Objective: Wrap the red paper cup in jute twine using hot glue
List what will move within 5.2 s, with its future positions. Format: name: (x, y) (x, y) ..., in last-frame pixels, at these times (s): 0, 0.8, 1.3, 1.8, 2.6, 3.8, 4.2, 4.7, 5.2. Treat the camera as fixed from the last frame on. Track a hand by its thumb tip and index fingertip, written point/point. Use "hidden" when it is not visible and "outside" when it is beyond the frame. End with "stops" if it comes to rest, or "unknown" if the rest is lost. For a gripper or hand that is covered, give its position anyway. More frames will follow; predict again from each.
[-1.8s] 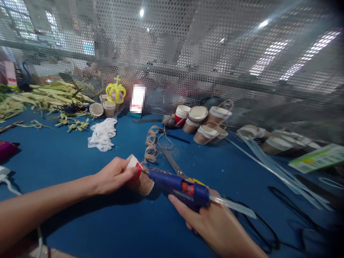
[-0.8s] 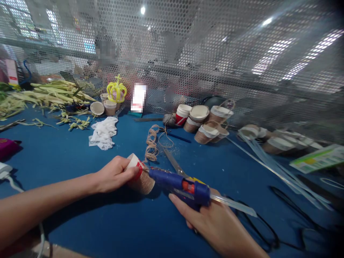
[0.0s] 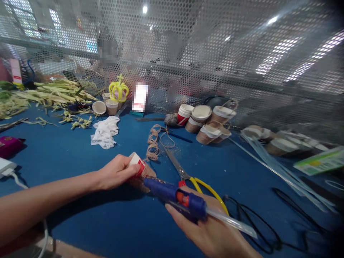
red paper cup partly wrapped in twine: (141, 173) (142, 175) (140, 174) (140, 173) (143, 178) (143, 186) (144, 189) stops
blue hot glue gun: (178, 199) (184, 190) (182, 193) (180, 195) (208, 154) (208, 162) stops
left hand: (141, 166)/(141, 181) (140, 166)/(140, 180) (141, 166)/(140, 179) (141, 166)/(142, 179) (142, 169)/(136, 183) (144, 172)/(139, 183) (146, 174)/(144, 184) (146, 179)/(145, 191) (144, 181)/(136, 195)
right hand: (170, 201)/(174, 209) (174, 191)/(174, 193) (170, 196)/(174, 200) (169, 199)/(174, 204) (200, 155)/(201, 154) (159, 156)/(156, 161) (159, 157)/(157, 163) (153, 161)/(153, 168) (149, 166)/(150, 173)

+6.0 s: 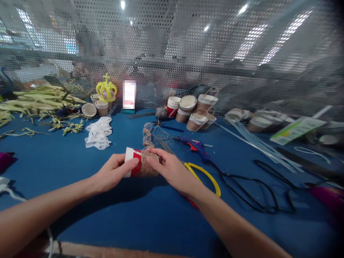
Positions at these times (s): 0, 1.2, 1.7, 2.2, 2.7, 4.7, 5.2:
red paper cup partly wrapped in twine: (141, 163) (145, 183) (143, 181) (140, 171) (139, 172) (134, 169) (133, 169)
blue hot glue gun: (196, 145) (196, 145) (196, 145) (196, 145) (196, 145) (175, 178) (173, 183)
loose bundle of jute twine: (148, 135) (145, 129) (145, 125) (154, 129) stops
left hand: (140, 160)/(144, 163) (148, 182)/(150, 187) (146, 171)/(143, 182) (139, 156)/(138, 172) (141, 158)/(137, 173) (137, 154)/(141, 169) (137, 154)/(140, 170)
right hand: (146, 157)/(143, 152) (149, 123)/(146, 127) (140, 114)/(139, 115) (144, 152)/(145, 169) (150, 145)/(147, 158) (168, 184)/(165, 188) (168, 186)/(168, 191)

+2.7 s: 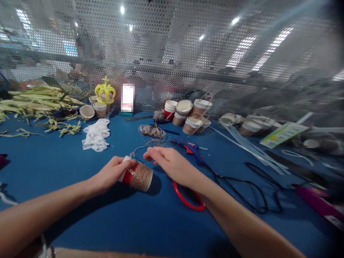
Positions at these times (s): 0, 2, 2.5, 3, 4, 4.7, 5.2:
blue hot glue gun: (191, 148) (171, 179) (169, 184) (170, 183) (173, 173) (173, 170) (172, 177)
right hand: (147, 147)/(144, 160) (164, 186)/(161, 190) (164, 187)/(165, 193) (164, 189)/(166, 194) (163, 182)/(167, 187) (165, 177)/(168, 184) unknown

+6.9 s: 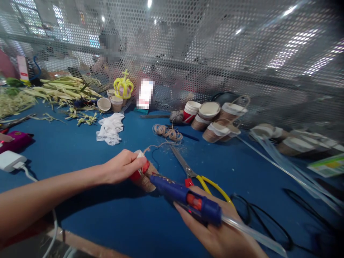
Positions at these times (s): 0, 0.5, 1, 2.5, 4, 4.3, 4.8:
red paper cup partly wrapped in twine: (143, 174) (144, 175) (146, 175) (144, 174) (148, 177) (148, 178) (147, 188)
blue hot glue gun: (189, 201) (191, 197) (192, 185) (188, 189) (221, 162) stops
left hand: (147, 159)/(144, 177) (148, 160)/(146, 176) (147, 160)/(141, 178) (147, 159)/(147, 174) (148, 168)/(137, 182) (148, 168)/(136, 180) (152, 166)/(143, 179)
right hand: (181, 200)/(181, 208) (181, 199)/(179, 202) (181, 192)/(181, 198) (179, 194)/(178, 197) (152, 149)/(146, 165) (151, 152)/(151, 155) (165, 155)/(163, 160)

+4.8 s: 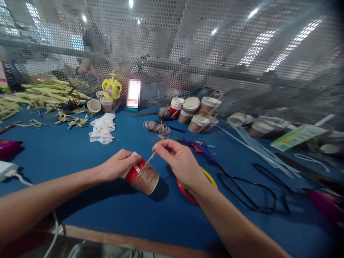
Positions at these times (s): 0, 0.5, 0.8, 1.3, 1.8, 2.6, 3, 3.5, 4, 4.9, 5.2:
red paper cup partly wrapped in twine: (142, 176) (144, 178) (144, 179) (144, 179) (144, 178) (140, 161) (141, 161) (139, 156) (140, 152) (145, 169) (143, 166)
left hand: (144, 156)/(138, 169) (144, 161)/(138, 176) (144, 161)/(139, 176) (144, 163)/(138, 180) (143, 164)/(136, 181) (141, 148)/(139, 162) (140, 152)/(136, 167) (140, 142)/(142, 153) (137, 139)/(139, 148) (142, 172)/(146, 168) (141, 167)/(143, 161)
right hand: (155, 145)/(153, 150) (152, 149)/(152, 155) (153, 149)/(154, 156) (150, 152)/(150, 159) (146, 155)/(149, 163) (142, 161)/(144, 149) (144, 163)/(144, 150) (144, 162)/(144, 146) (146, 163)/(146, 145) (148, 156)/(142, 151) (148, 159)/(145, 151)

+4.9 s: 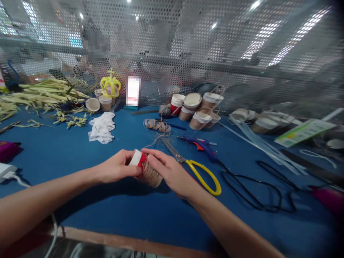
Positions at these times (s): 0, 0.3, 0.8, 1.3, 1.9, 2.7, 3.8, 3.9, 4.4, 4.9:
red paper cup partly wrapped in twine: (146, 169) (143, 166) (143, 167) (144, 165) (145, 165) (142, 165) (143, 170) (143, 169) (141, 162) (139, 163)
blue hot glue gun: (202, 145) (202, 145) (202, 145) (202, 145) (202, 145) (202, 145) (202, 145) (202, 145) (202, 144) (202, 132)
left hand: (142, 172)/(146, 168) (141, 167)/(143, 161) (142, 171)/(144, 163) (141, 172)/(146, 161) (141, 173)/(145, 162) (146, 160)/(146, 159) (144, 162)/(142, 167) (144, 163)/(142, 168) (142, 158)/(145, 164) (141, 155)/(141, 162)
right hand: (148, 156)/(142, 151) (149, 159)/(145, 150) (149, 158)/(145, 152) (151, 156)/(147, 152) (151, 154)/(147, 151) (149, 160)/(144, 152) (144, 171)/(140, 155) (145, 168)/(141, 154) (202, 145)/(203, 143) (194, 145)/(197, 149)

